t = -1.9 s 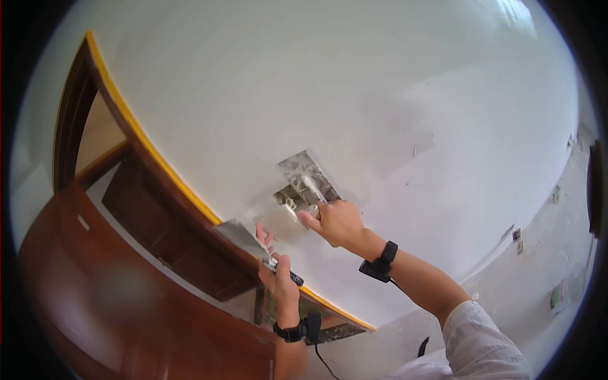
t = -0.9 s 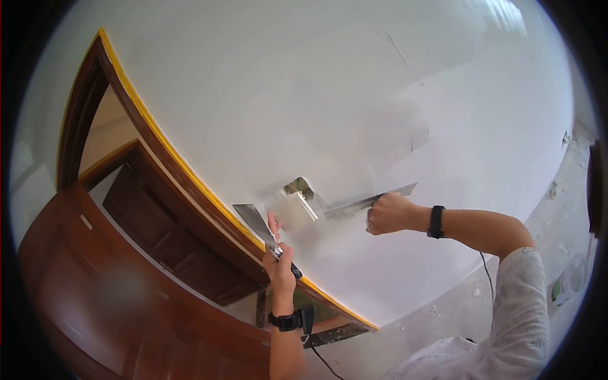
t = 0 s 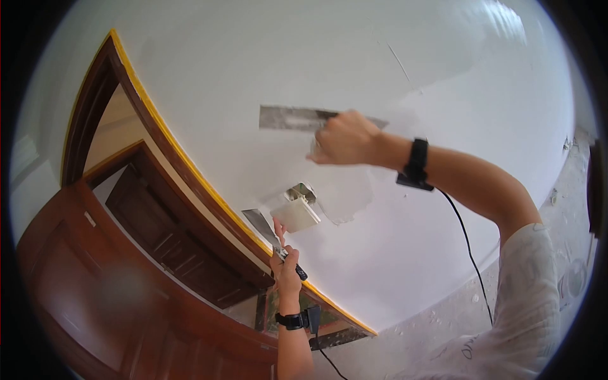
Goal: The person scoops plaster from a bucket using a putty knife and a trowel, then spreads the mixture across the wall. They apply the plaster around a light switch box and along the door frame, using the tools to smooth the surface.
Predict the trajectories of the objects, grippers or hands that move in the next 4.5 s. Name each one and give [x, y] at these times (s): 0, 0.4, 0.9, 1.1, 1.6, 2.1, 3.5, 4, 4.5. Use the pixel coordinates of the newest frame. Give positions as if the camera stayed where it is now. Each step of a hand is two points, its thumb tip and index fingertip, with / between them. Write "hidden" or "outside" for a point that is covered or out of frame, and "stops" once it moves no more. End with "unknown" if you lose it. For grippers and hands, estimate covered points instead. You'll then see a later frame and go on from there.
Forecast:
rectangular steel plastering trowel: [321, 121] [353, 173] [321, 174] [334, 154] [442, 50] [437, 61] [474, 46] [317, 78] [389, 236]
putty knife with black handle: [272, 240] [273, 239] [277, 242] [287, 253] [297, 256] [379, 250] [367, 309] [382, 274] [387, 259]
left hand: [296, 255]/[281, 231] [296, 253]/[279, 227] [303, 252]/[283, 223] [306, 252]/[286, 222] [322, 263]/[321, 250] [397, 267]/[396, 267] [381, 323]/[381, 321] [393, 289]/[394, 292] [381, 274]/[389, 282]
right hand: [317, 165]/[343, 152] [343, 200]/[370, 210] [308, 201]/[334, 204] [313, 175]/[336, 185] [435, 34]/[442, 59] [441, 41]/[432, 59] [482, 42]/[480, 43] [331, 73]/[330, 73] [401, 211]/[388, 215]

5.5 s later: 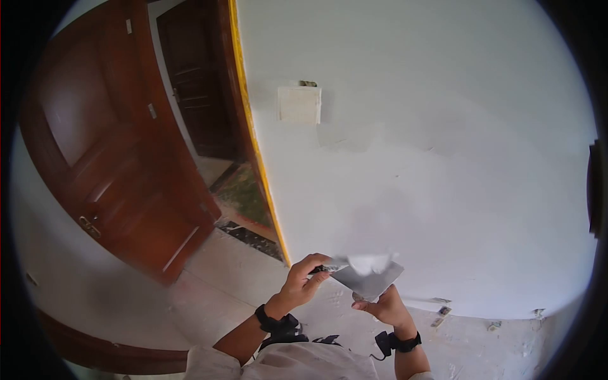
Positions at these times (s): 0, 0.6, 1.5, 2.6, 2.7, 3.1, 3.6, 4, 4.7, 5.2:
rectangular steel plastering trowel: [368, 278] [269, 164] [263, 131] [206, 154] [185, 170] [215, 198] [193, 175] [192, 123] [227, 137] [211, 113]
putty knife with black handle: [334, 267] [232, 238] [232, 219] [207, 213] [203, 217] [202, 191] [199, 170] [178, 167] stops
left hand: [327, 274]/[329, 264] [223, 252]/[225, 249] [221, 227]/[223, 225] [194, 213]/[199, 215] [194, 208]/[198, 212] [192, 187]/[197, 190] [188, 178]/[192, 176] [170, 176]/[175, 177] stops
right hand: [353, 309]/[358, 290] [247, 183]/[253, 180] [245, 142]/[254, 137] [201, 164]/[212, 172] [185, 176]/[193, 183] [213, 201]/[216, 211] [179, 185]/[189, 194] [189, 123]/[195, 135] [220, 145]/[229, 147] [209, 120]/[216, 126]

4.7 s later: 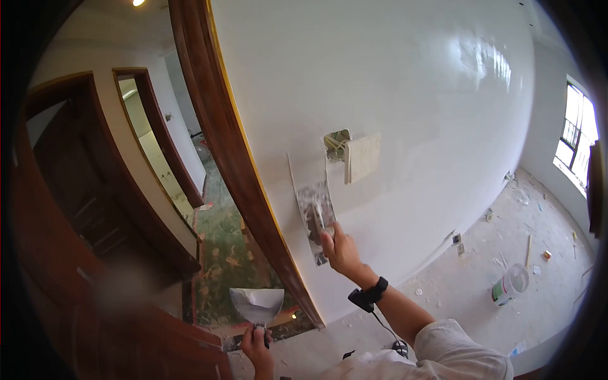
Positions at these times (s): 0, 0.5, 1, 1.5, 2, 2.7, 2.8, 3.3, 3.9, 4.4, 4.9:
rectangular steel plastering trowel: [319, 222] [317, 195] [292, 194] [346, 181] [346, 182] [363, 169] [363, 169] [379, 195] [396, 120] [404, 175] [410, 61]
putty knife with black handle: [257, 312] [254, 316] [244, 322] [263, 325] [267, 320] [272, 328] [270, 327] [288, 330] [319, 314] [326, 309] [319, 311]
left hand: [256, 328]/[264, 330] [254, 332]/[261, 335] [246, 341]/[251, 340] [261, 344]/[265, 341] [265, 337]/[271, 337] [267, 348]/[273, 347] [264, 347]/[271, 347] [284, 350]/[290, 348] [317, 332]/[318, 328] [326, 329]/[328, 327] [322, 326]/[327, 328]
right hand: [322, 236]/[329, 232] [340, 199]/[331, 208] [318, 204]/[316, 207] [371, 187]/[369, 182] [364, 191]/[360, 187] [384, 173]/[385, 169] [385, 174]/[385, 170] [401, 194]/[396, 192] [419, 117]/[412, 113] [417, 177]/[412, 173] [425, 69]/[423, 63]

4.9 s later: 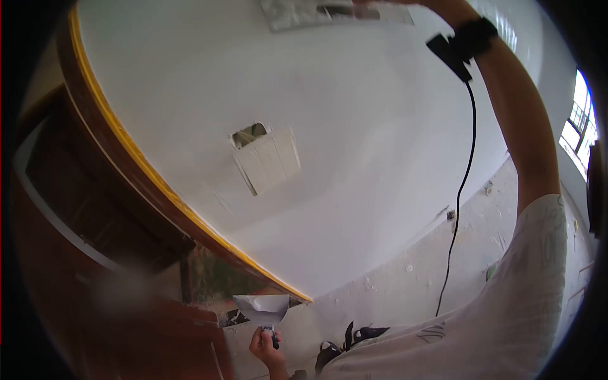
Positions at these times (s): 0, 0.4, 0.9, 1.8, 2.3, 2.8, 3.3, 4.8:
rectangular steel plastering trowel: [337, 12] [344, 202] [319, 290] [211, 226] [198, 198] [205, 195] [163, 173] [164, 213]
putty knife with black handle: [263, 314] [303, 293] [307, 313] [223, 311] [237, 304] [228, 318] [235, 310] [229, 304]
left hand: [263, 330]/[271, 330] [291, 310]/[298, 315] [287, 319]/[293, 318] [222, 330]/[217, 323] [233, 325]/[229, 319] [225, 335]/[223, 333] [230, 325]/[228, 324] [224, 320]/[222, 313]
right hand: [363, 21]/[361, 12] [356, 207]/[354, 205] [342, 289]/[344, 281] [206, 252]/[212, 246] [199, 221]/[207, 212] [194, 217]/[202, 215] [155, 201]/[169, 197] [164, 210]/[182, 238]

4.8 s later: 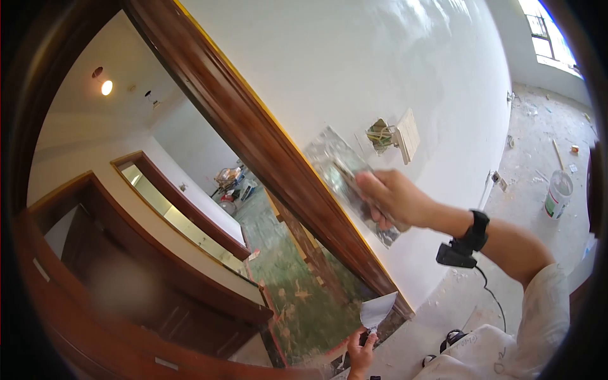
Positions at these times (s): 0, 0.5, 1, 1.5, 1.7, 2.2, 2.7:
rectangular steel plastering trowel: [353, 185] [410, 244] [389, 165] [432, 241] [425, 267] [422, 242] [377, 192]
putty knife with black handle: [374, 315] [360, 324] [377, 311] [386, 308] [424, 312] [335, 307] [367, 331]
left hand: [374, 334]/[370, 328] [367, 341]/[364, 339] [382, 331]/[379, 329] [381, 325]/[385, 324] [405, 313]/[410, 316] [335, 327]/[353, 321] [354, 347]/[366, 342]
right hand: [361, 175]/[373, 205] [419, 249]/[417, 258] [407, 165]/[392, 171] [444, 240]/[433, 241] [465, 242]/[442, 253] [447, 234]/[432, 222] [394, 180]/[385, 160]

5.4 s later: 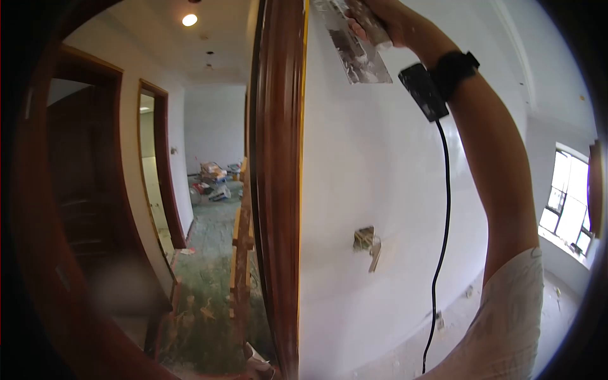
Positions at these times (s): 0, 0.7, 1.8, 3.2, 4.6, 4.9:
rectangular steel plastering trowel: [351, 33] [341, 316] [334, 299] [332, 320] [404, 297] [329, 314]
putty knife with black handle: [257, 362] outside outside outside outside outside
left hand: [244, 379]/outside outside outside outside outside outside
right hand: outside/[353, 9] [359, 308]/[348, 329] [336, 311]/[333, 323] [329, 335]/[328, 332] [407, 306]/[400, 311] [331, 332]/[323, 336]

